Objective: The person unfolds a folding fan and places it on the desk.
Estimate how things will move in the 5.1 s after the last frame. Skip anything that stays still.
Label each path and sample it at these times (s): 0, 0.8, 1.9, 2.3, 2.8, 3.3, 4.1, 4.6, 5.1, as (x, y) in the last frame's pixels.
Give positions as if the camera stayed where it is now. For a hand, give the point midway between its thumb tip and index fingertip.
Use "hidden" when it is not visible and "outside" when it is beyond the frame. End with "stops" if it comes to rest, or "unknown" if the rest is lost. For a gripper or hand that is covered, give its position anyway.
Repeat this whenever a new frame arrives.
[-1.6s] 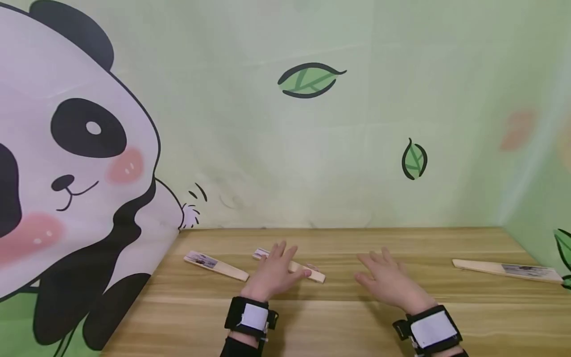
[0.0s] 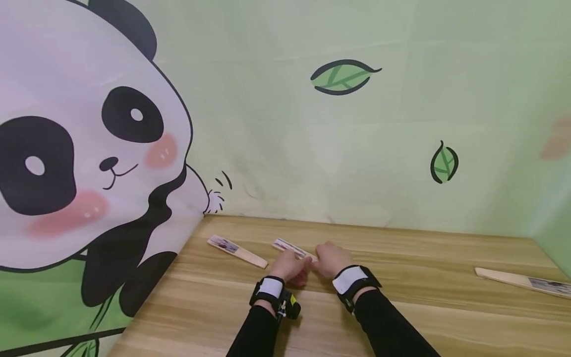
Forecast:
folding fan with red blossoms: (306, 256) (306, 259) (319, 244) (338, 240) (360, 244) (372, 246) (368, 244) (364, 244) (362, 242)
left hand: (305, 259) (304, 259) (314, 241) (333, 237) (353, 241) (364, 243) (360, 243) (357, 242) (353, 241)
right hand: (310, 256) (307, 260) (316, 248) (331, 247) (354, 240) (365, 242) (362, 241) stops

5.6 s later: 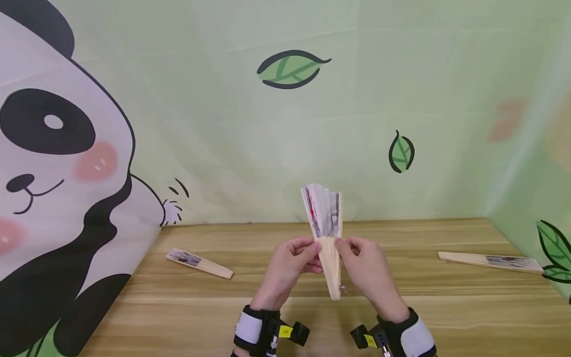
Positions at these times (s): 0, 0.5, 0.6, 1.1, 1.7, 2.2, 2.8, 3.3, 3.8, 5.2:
folding fan with red blossoms: (327, 239) (327, 237) (327, 237) (325, 235) (325, 226) (324, 224) (324, 222) (321, 216) stops
left hand: (316, 239) (313, 238) (313, 237) (310, 235) (306, 230) (303, 227) (301, 226) (289, 222) stops
right hand: (329, 240) (329, 239) (330, 240) (333, 240) (338, 234) (337, 231) (340, 229) (346, 229) (347, 228) (350, 225)

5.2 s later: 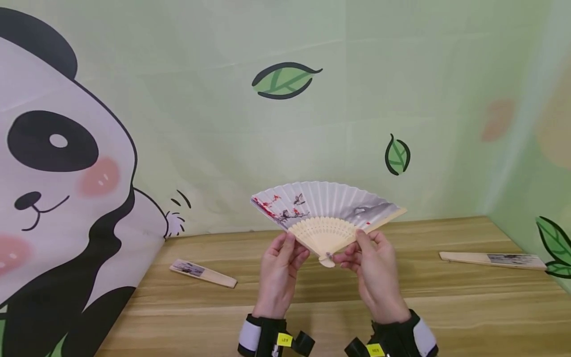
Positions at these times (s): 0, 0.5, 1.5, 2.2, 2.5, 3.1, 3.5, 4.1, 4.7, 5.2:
folding fan with red blossoms: (324, 220) (324, 219) (326, 217) (328, 215) (329, 215) (332, 212) (334, 212) (337, 211) stops
right hand: (350, 229) (350, 229) (352, 229) (355, 229) (357, 228) (361, 227) (363, 227) stops

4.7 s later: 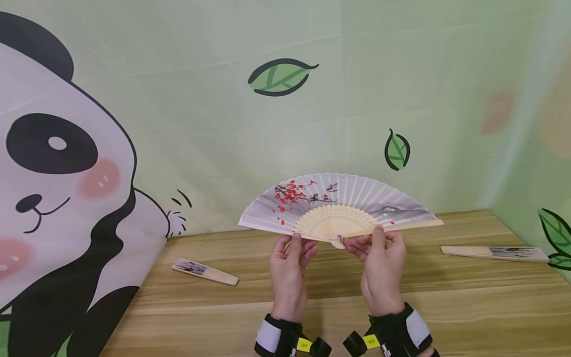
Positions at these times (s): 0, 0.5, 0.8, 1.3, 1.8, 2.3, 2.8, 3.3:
folding fan with red blossoms: (337, 207) (338, 209) (339, 209) (338, 213) (375, 234) (451, 283) (503, 306) (500, 303)
left hand: (295, 227) (296, 228) (296, 228) (296, 231) (333, 257) (399, 295) (443, 312) (441, 315)
right hand: (367, 223) (367, 224) (368, 224) (365, 227) (403, 252) (478, 298) (527, 318) (520, 315)

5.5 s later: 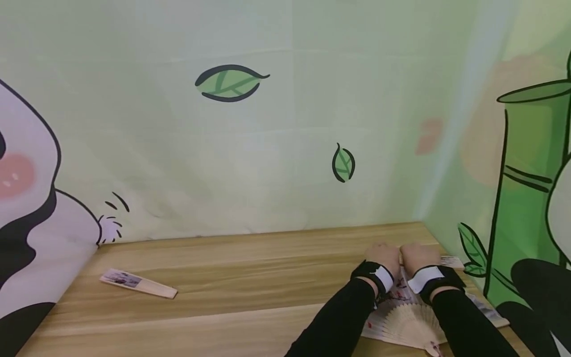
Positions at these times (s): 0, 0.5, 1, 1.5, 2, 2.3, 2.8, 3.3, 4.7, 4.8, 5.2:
folding fan with gray ink landscape: (428, 262) (427, 257) (418, 237) (367, 237) (318, 236) (295, 238) (270, 238) (271, 240) (265, 243) stops
left hand: (382, 255) (377, 257) (368, 254) (342, 268) (310, 265) (290, 268) (270, 269) (271, 270) (256, 251) stops
right hand: (394, 256) (393, 251) (385, 244) (352, 249) (319, 238) (296, 240) (266, 250) (264, 250) (259, 251) stops

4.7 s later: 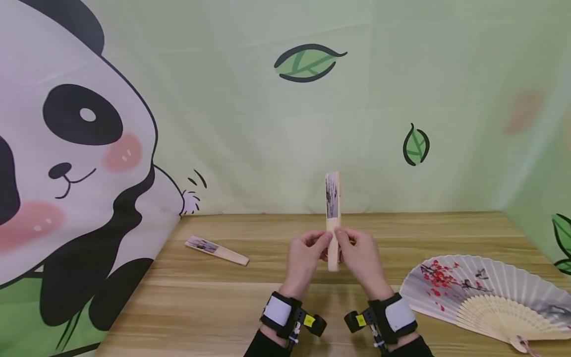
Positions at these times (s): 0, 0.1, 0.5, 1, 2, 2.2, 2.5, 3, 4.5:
left hand: (324, 228) (324, 228) (320, 227) (321, 225) (318, 224) (318, 223) (317, 222) (315, 222) (308, 218)
right hand: (327, 228) (327, 229) (324, 230) (325, 227) (325, 227) (326, 226) (328, 226) (329, 226) (337, 223)

